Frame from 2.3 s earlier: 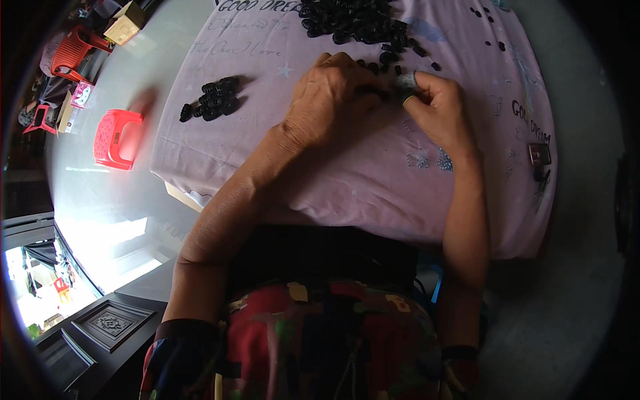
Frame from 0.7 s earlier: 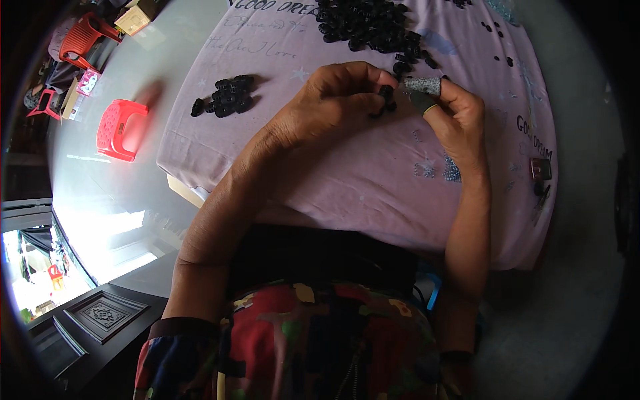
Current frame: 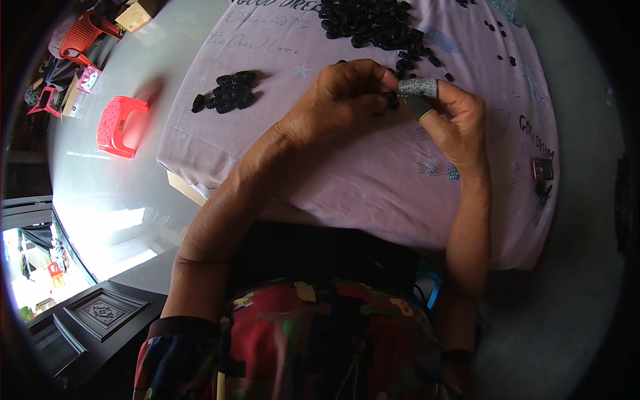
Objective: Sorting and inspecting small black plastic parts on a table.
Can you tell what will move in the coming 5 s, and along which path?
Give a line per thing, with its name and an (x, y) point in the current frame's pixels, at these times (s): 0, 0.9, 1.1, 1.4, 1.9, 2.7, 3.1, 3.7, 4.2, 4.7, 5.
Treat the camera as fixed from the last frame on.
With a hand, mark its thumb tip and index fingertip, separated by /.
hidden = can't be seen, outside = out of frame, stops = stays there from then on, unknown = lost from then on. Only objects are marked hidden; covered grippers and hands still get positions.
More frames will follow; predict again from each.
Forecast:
small black plastic part: (391, 96) (382, 71) (381, 75) (384, 81) (388, 83) (388, 85) (389, 86) stops
left hand: (382, 105)/(396, 87) (377, 76)/(387, 63) (377, 79)/(388, 68) (379, 84)/(390, 74) (383, 87)/(389, 78) (383, 90)/(390, 80) (386, 90)/(392, 81) stops
right hand: (416, 100)/(409, 90) (426, 90)/(423, 79) (423, 88)/(419, 77) (425, 93)/(414, 80) (407, 87)/(400, 75) (405, 88)/(399, 76) (417, 87)/(408, 74) (411, 89)/(403, 76) (418, 95)/(406, 82) stops

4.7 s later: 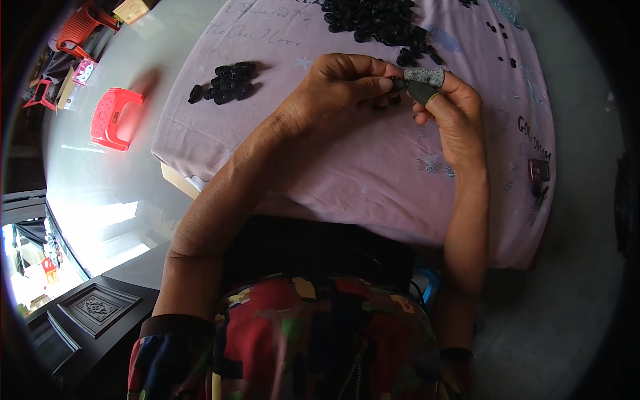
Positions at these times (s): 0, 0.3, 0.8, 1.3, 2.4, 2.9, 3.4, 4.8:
left hand: (391, 83)/(400, 77) (391, 84)/(400, 78) (386, 89)/(394, 85) (388, 81)/(394, 76) (393, 80)/(400, 87) (393, 91)/(396, 93) (394, 85)/(398, 97) (235, 74)/(232, 58)
right hand: (420, 89)/(410, 78) (419, 91)/(409, 82) (411, 95)/(403, 87) (408, 85)/(405, 77) (400, 96)/(407, 75) (409, 100)/(406, 77) (399, 95)/(404, 78) (409, 94)/(403, 81)

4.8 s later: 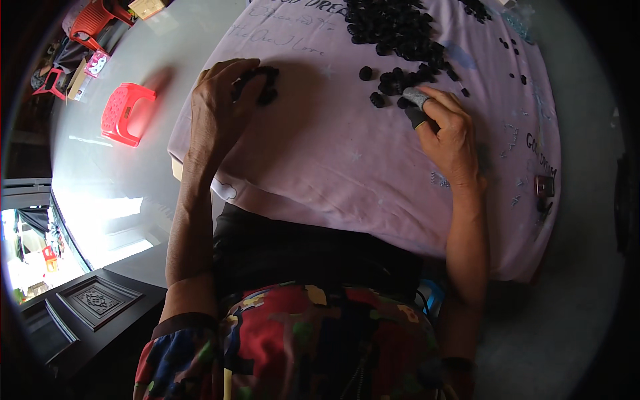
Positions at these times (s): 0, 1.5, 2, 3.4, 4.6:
left hand: (259, 79)/(256, 62) (394, 95)/(403, 87) (429, 145)/(436, 140) (410, 112)/(410, 97) (398, 88)/(410, 83)
right hand: (426, 110)/(421, 97) (439, 111)/(438, 100) (455, 104)/(455, 100) (456, 103)/(449, 83) (432, 103)/(430, 90)

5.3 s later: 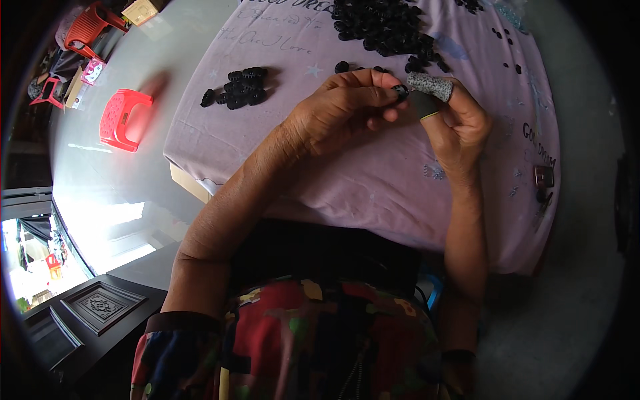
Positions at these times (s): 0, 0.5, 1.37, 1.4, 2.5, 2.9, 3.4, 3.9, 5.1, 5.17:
small black plastic part: (400, 92) (364, 56) (391, 81) (391, 81) (396, 90) (396, 91) (395, 91) (397, 94) (395, 104) (396, 104)
left hand: (392, 90)/(400, 86) (354, 55)/(367, 57) (383, 83)/(394, 78) (383, 84)/(394, 79) (391, 92)/(399, 87) (391, 94)/(398, 88) (391, 96)/(398, 89) (390, 97)/(396, 90) (391, 106)/(395, 100) (391, 107)/(394, 101)
right hand: (419, 95)/(417, 83) (416, 93)/(412, 82) (412, 90)/(406, 75) (411, 90)/(406, 75) (420, 95)/(408, 86) (420, 95)/(408, 86) (419, 98)/(409, 89) (419, 101)/(409, 88) (415, 108)/(407, 101) (414, 108)/(407, 102)

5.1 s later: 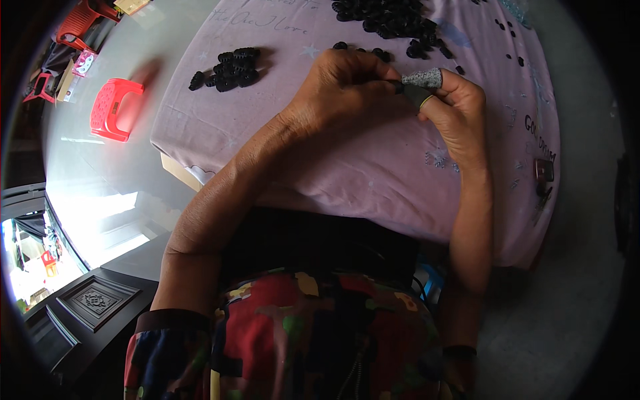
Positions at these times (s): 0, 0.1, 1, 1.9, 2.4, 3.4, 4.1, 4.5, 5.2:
small black plastic part: (397, 87) (397, 87) (398, 73) (405, 83) (404, 86) hidden hidden hidden hidden
left hand: (393, 89)/(397, 83) (392, 90)/(396, 84) (394, 73)/(401, 72) (396, 85)/(400, 90) (398, 92)/(400, 93) (253, 62)/(255, 46) (378, 55)/(385, 46) (378, 92)/(391, 83) (417, 130)/(423, 127)
right hand: (417, 93)/(409, 85) (417, 92)/(409, 86) (407, 88)/(416, 78) (410, 95)/(411, 72) (411, 99)/(410, 81) (422, 85)/(417, 73) (435, 87)/(430, 72) (446, 87)/(448, 88) (454, 83)/(455, 83)

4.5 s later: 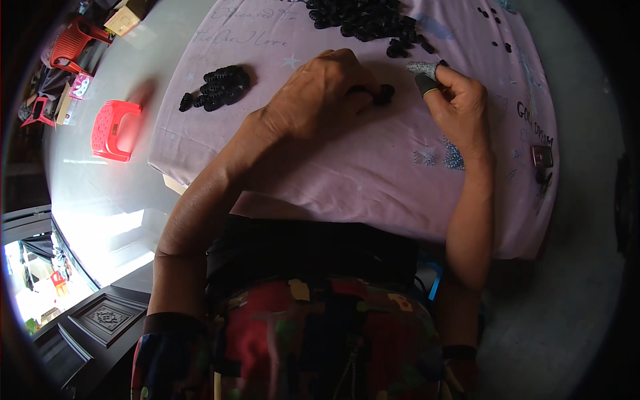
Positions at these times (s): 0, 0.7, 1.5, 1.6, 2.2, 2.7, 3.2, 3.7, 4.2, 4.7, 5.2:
small black plastic part: hidden hidden hidden hidden hidden (382, 85) (376, 81) (379, 89) (343, 95) (354, 104) (356, 99)
left hand: (360, 97)/(373, 87) (402, 131)/(409, 127) (392, 84)/(392, 70) (380, 86)/(380, 72) (382, 111)/(388, 98) (379, 96)/(387, 76) (363, 72)/(375, 69) (366, 83)/(377, 85) (327, 91)/(343, 91) (339, 101)/(353, 97) (344, 97)/(358, 93)
right hand: (429, 84)/(431, 85) (437, 78)/(438, 79) (417, 81)/(406, 77) (420, 81)/(410, 77) (422, 90)/(421, 90) (417, 88)/(409, 73) (410, 90)/(406, 72) (395, 95)/(394, 79) (393, 104)/(397, 99) (395, 107)/(394, 98) (386, 88)/(379, 79)

